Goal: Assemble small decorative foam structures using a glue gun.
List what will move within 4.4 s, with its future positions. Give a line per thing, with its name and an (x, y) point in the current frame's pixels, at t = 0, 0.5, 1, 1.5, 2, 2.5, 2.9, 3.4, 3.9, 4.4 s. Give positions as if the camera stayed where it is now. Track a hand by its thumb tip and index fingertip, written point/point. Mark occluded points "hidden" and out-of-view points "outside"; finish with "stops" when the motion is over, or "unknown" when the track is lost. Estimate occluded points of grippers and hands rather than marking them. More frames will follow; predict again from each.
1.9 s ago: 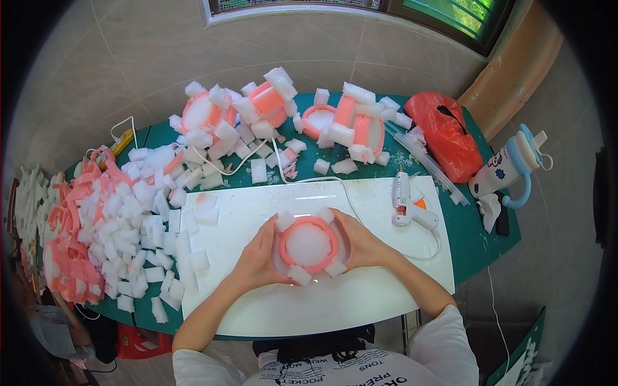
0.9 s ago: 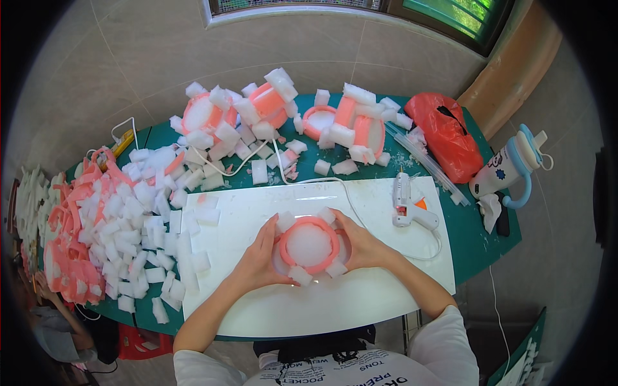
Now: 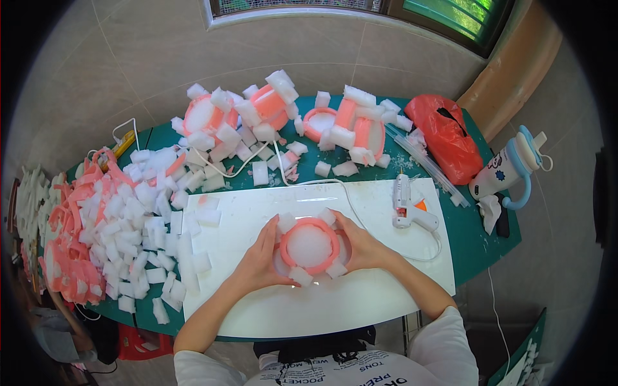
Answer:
pink foam ring with four white blocks: (310, 245) (310, 246) (310, 245) (311, 243) (289, 235) (139, 164) (156, 153) (167, 155) stops
left hand: (297, 287)/(277, 216) (298, 288)/(277, 217) (298, 288)/(277, 218) (295, 289)/(276, 210) (263, 235)/(244, 199) (128, 163)/(106, 155) (155, 149)/(135, 139) (73, 183)/(64, 174) (61, 220)/(61, 220) (56, 222)/(56, 222)
right hand: (335, 278)/(330, 210) (336, 279)/(331, 210) (336, 278)/(330, 210) (334, 281)/(335, 206) (333, 281)/(336, 198) (329, 282)/(331, 207) (322, 290)/(316, 225) (322, 281)/(313, 228) stops

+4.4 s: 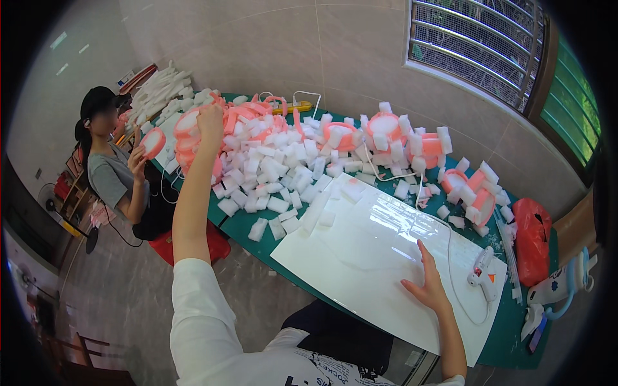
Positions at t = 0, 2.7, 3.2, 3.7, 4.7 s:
pink foam ring with white centre: (189, 124) (394, 257) (394, 257) (394, 257) (410, 245)
white hot glue gun: (481, 269) (478, 267) (476, 265) (482, 261) (497, 244)
right hand: (402, 284)/(421, 241) (478, 292)/(487, 274) (477, 288)/(486, 273) (483, 286)/(490, 269) (477, 255)/(483, 239)

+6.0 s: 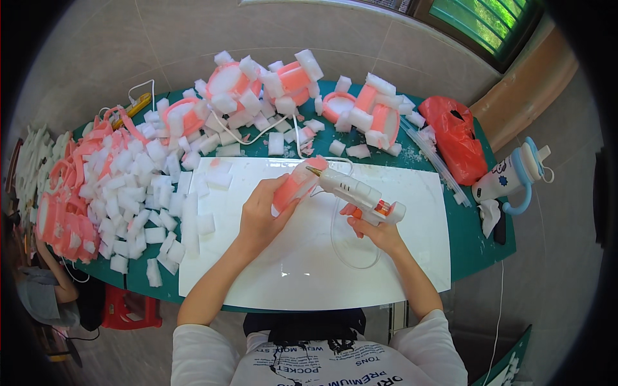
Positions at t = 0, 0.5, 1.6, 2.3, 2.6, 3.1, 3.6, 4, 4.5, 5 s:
pink foam ring with white centre: (298, 184) (299, 185) (297, 183) (296, 177) (304, 172) (303, 169) (316, 170) (319, 167) (306, 159) (292, 157)
white hot glue gun: (357, 194) (356, 193) (358, 193) (425, 182) (420, 183) (413, 188) stops
white foam block: hidden hidden hidden hidden hidden hidden (122, 206) (123, 209) (109, 209) (278, 162)
left hand: (295, 201)/(284, 177) (294, 201)/(285, 177) (293, 199)/(282, 175) (291, 191)/(279, 166) (298, 192)/(286, 163) (300, 189)/(290, 160) (303, 184)/(308, 172) (307, 181)/(310, 169) (296, 175)/(291, 160) (285, 171)/(274, 152)
right hand: (347, 224)/(343, 207) (349, 222)/(350, 218) (350, 222)/(358, 219) (427, 198)/(432, 183) (429, 205)/(430, 182) (272, 247)/(250, 230) (170, 252)/(159, 240) (146, 215)/(137, 196) (130, 207)/(117, 190) (296, 172)/(294, 137)

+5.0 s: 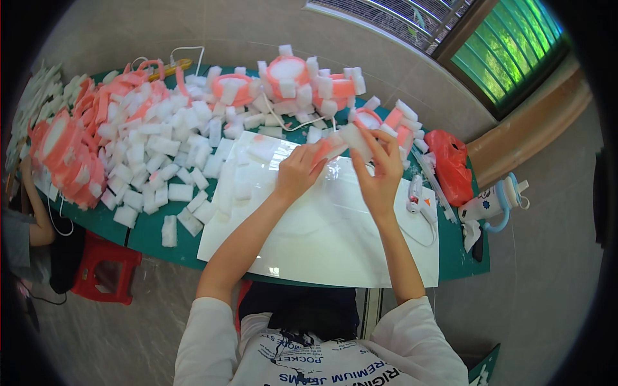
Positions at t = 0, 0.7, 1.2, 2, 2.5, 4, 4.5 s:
pink foam ring with white centre: (327, 150) (328, 159) (323, 168) (329, 169) (328, 171) (327, 172) (332, 171)
white foam block: (354, 141) (373, 142) (368, 150) (364, 154) (364, 152) (361, 157) (369, 170)
left hand: (320, 159)/(317, 141) (316, 173)/(320, 152) (314, 181)/(321, 159) (321, 185)/(329, 161) (319, 185)/(328, 161) (321, 184)/(325, 161) (324, 177)/(315, 154)
right hand: (350, 156)/(359, 129) (366, 165)/(368, 143) (358, 173)/(361, 152) (359, 175)/(358, 155) (360, 175)/(360, 153) (354, 177)/(357, 155) (366, 185)/(371, 167)

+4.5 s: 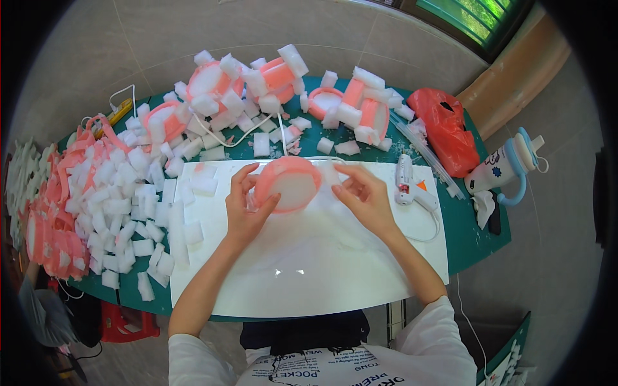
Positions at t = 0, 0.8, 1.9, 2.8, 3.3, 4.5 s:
pink foam ring with white centre: (288, 184) (292, 201) (300, 188) (312, 184) stops
white foam block: (329, 175) (327, 206) (316, 211) stops
left hand: (279, 195)/(261, 169) (287, 213)/(273, 188) (288, 204)/(271, 167) (293, 203)/(294, 156) (295, 202)/(296, 154) (298, 204)/(293, 176)
right hand: (333, 192)/(335, 168) (328, 219)/(325, 198) (318, 220)/(325, 209) (313, 220)/(325, 216) (339, 189)/(335, 170) (322, 226)/(336, 226)

